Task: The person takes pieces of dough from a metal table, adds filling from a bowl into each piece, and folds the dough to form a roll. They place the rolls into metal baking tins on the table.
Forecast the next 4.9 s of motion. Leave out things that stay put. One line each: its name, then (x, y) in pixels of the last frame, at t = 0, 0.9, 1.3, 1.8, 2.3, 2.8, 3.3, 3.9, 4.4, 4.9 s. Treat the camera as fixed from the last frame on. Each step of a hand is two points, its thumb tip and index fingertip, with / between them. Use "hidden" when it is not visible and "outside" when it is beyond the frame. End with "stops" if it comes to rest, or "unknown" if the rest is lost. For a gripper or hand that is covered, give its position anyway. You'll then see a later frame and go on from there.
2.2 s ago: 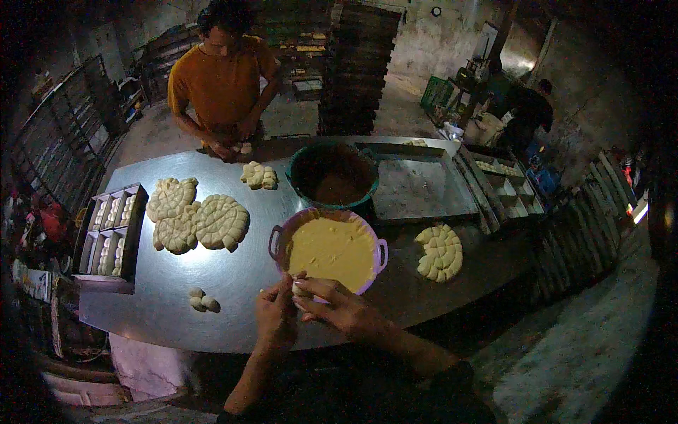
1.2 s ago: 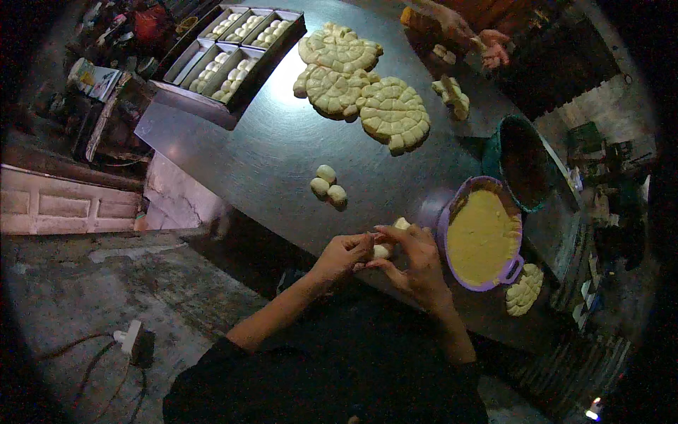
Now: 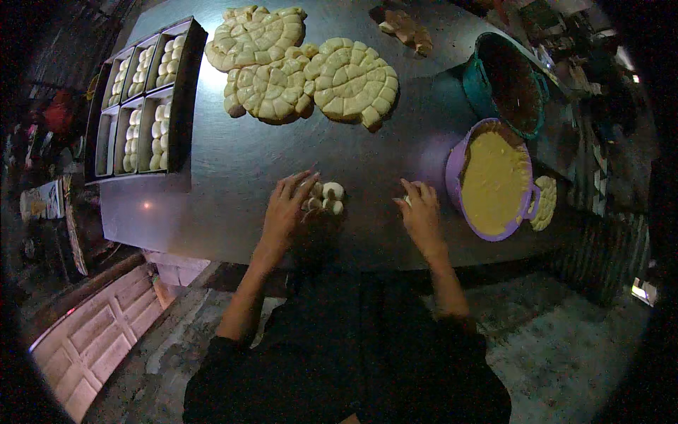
dough piece: (408, 200) (490, 202) (537, 204) (495, 107) (500, 156) (519, 228) (512, 301) (453, 317) (361, 250) (348, 208)
left hand: (316, 209)/(319, 175) (500, 334)/(525, 299) (511, 241)/(506, 190) (441, 170)/(437, 154) (485, 150)/(491, 153) (521, 249)/(519, 213) (510, 289)/(507, 277) (454, 300)/(457, 285) (355, 241)/(351, 233) (302, 227)/(297, 213)
right hand: (398, 201)/(400, 185) (516, 297)/(522, 255) (549, 212)/(545, 173) (505, 79)/(487, 87) (517, 153)/(519, 122) (519, 242)/(532, 225) (519, 313)/(525, 315) (457, 333)/(470, 317) (355, 262)/(358, 239) (362, 199)/(365, 190)

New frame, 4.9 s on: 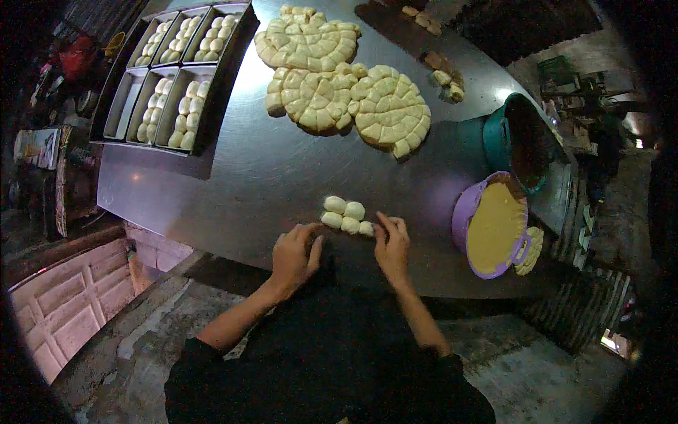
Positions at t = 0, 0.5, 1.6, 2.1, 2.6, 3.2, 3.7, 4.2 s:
dough piece: hidden (395, 151) (512, 308) (506, 154) (522, 173) (529, 266) (512, 337) (502, 355)
left hand: (321, 240)/(319, 226) (354, 247)/(360, 235) (506, 316)/(515, 281) (458, 202)/(459, 181) (487, 197)/(487, 183) (522, 276)/(520, 253) (508, 318)/(505, 310) (492, 346)/(492, 332)
right hand: (378, 223)/(381, 215) (384, 150)/(397, 149) (522, 307)/(520, 263) (507, 148)/(502, 142) (533, 169)/(521, 160) (514, 276)/(532, 258) (506, 341)/(513, 342) (494, 355)/(510, 344)

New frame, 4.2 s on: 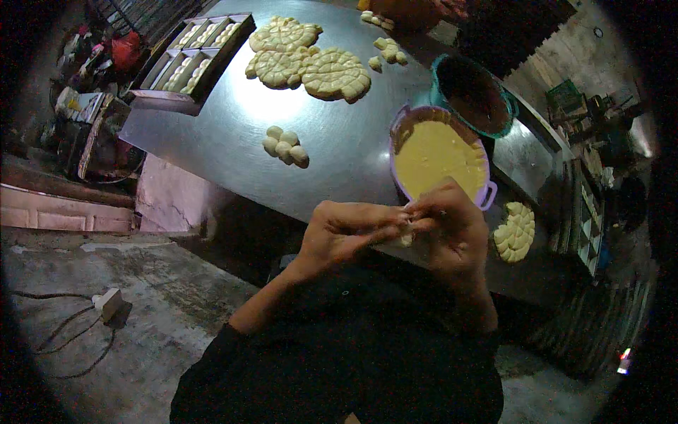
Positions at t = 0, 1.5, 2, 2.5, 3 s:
dough piece: (407, 230) (305, 144) stops
dough piece: hidden (365, 96) (373, 175) (421, 124) (451, 92)
left hand: (395, 226)/(403, 218) (278, 186)/(286, 176) (355, 173)/(360, 153) (442, 235)/(460, 199) (393, 123)/(389, 106)
right hand: (401, 243)/(412, 203) (356, 83)/(364, 91) (367, 183)/(384, 156) (447, 199)/(456, 160) (452, 89)/(453, 83)

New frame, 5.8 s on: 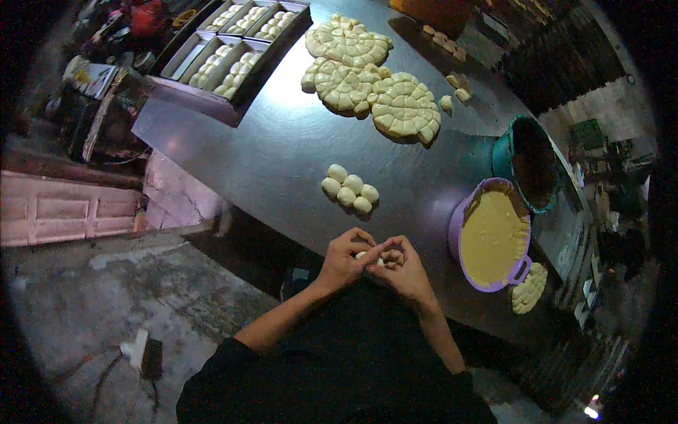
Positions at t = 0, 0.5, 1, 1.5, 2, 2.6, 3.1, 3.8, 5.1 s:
dough piece: (370, 258) (373, 217) stops
dough piece: hidden hidden (424, 128) (453, 283) (494, 220) (520, 164) (521, 176) (513, 247) (420, 286)
left hand: (376, 248)/(377, 241) (322, 196)/(323, 185) (323, 221)/(327, 204) (447, 287)/(447, 270) (484, 352)/(513, 324) (467, 192)/(465, 172) (457, 161)/(457, 169) (512, 264)/(516, 240) (417, 281)/(419, 274)
right hand: (372, 265)/(385, 244) (387, 217)/(393, 211) (418, 119)/(429, 123) (452, 290)/(462, 268) (496, 303)/(499, 264) (520, 164)/(518, 154) (537, 164)/(522, 163) (510, 267)/(521, 248) (416, 298)/(430, 274)

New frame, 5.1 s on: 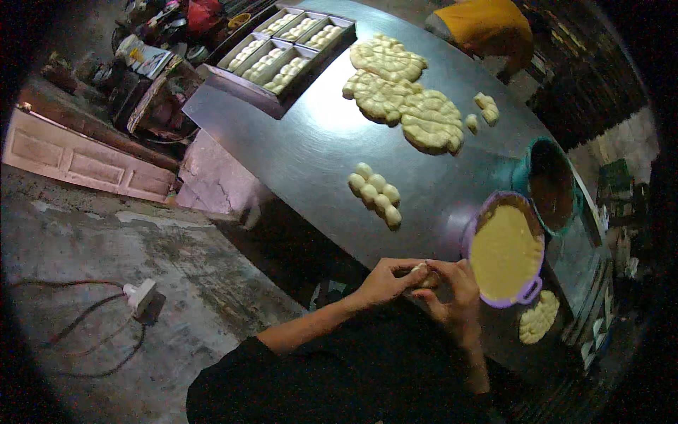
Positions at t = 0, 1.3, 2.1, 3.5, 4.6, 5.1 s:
cluster of dough rolls: (366, 178) (375, 187) (361, 176) (253, 61) hidden hidden
dough piece: (424, 276) (380, 202) hidden hidden hidden hidden
dough piece: hidden hidden hidden hidden (452, 248) (483, 231)
left hand: (422, 272)/(426, 269) (364, 197)/(380, 176) (354, 173)/(364, 161) (244, 71)/(248, 65) (440, 251)/(449, 231) (491, 250)/(498, 223)
right hand: (418, 286)/(433, 258) (369, 212)/(389, 184) (360, 187)/(362, 174) (314, 102)/(316, 98) (441, 248)/(460, 232) (497, 251)/(512, 227)

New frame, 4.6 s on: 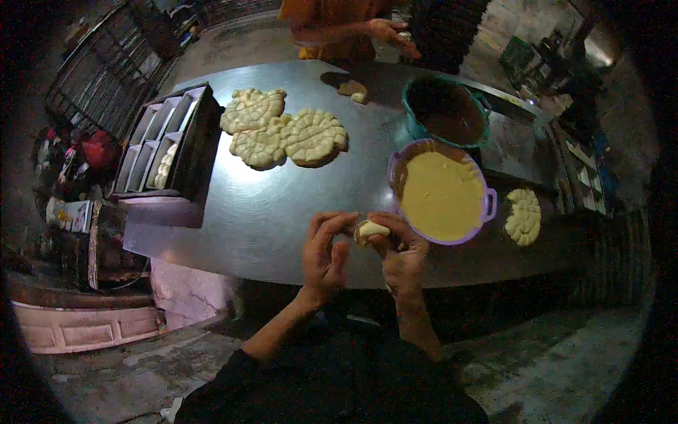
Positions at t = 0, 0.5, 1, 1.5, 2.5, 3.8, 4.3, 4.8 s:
dough piece: (371, 231) (392, 195) (432, 134) (417, 131) (446, 262) (329, 231) (346, 235) (346, 235)
left hand: (352, 242)/(355, 221) (403, 210)/(403, 182) (367, 164)/(368, 157) (383, 152)/(393, 154) (434, 246)/(437, 239) (319, 217)/(325, 214) (324, 234)/(322, 227) (392, 264)/(382, 248)
right hand: (365, 236)/(374, 213) (410, 206)/(418, 176) (435, 128)/(431, 128) (434, 126)/(426, 119) (453, 278)/(453, 269) (334, 236)/(341, 222) (474, 255)/(476, 251) (512, 192)/(511, 189)

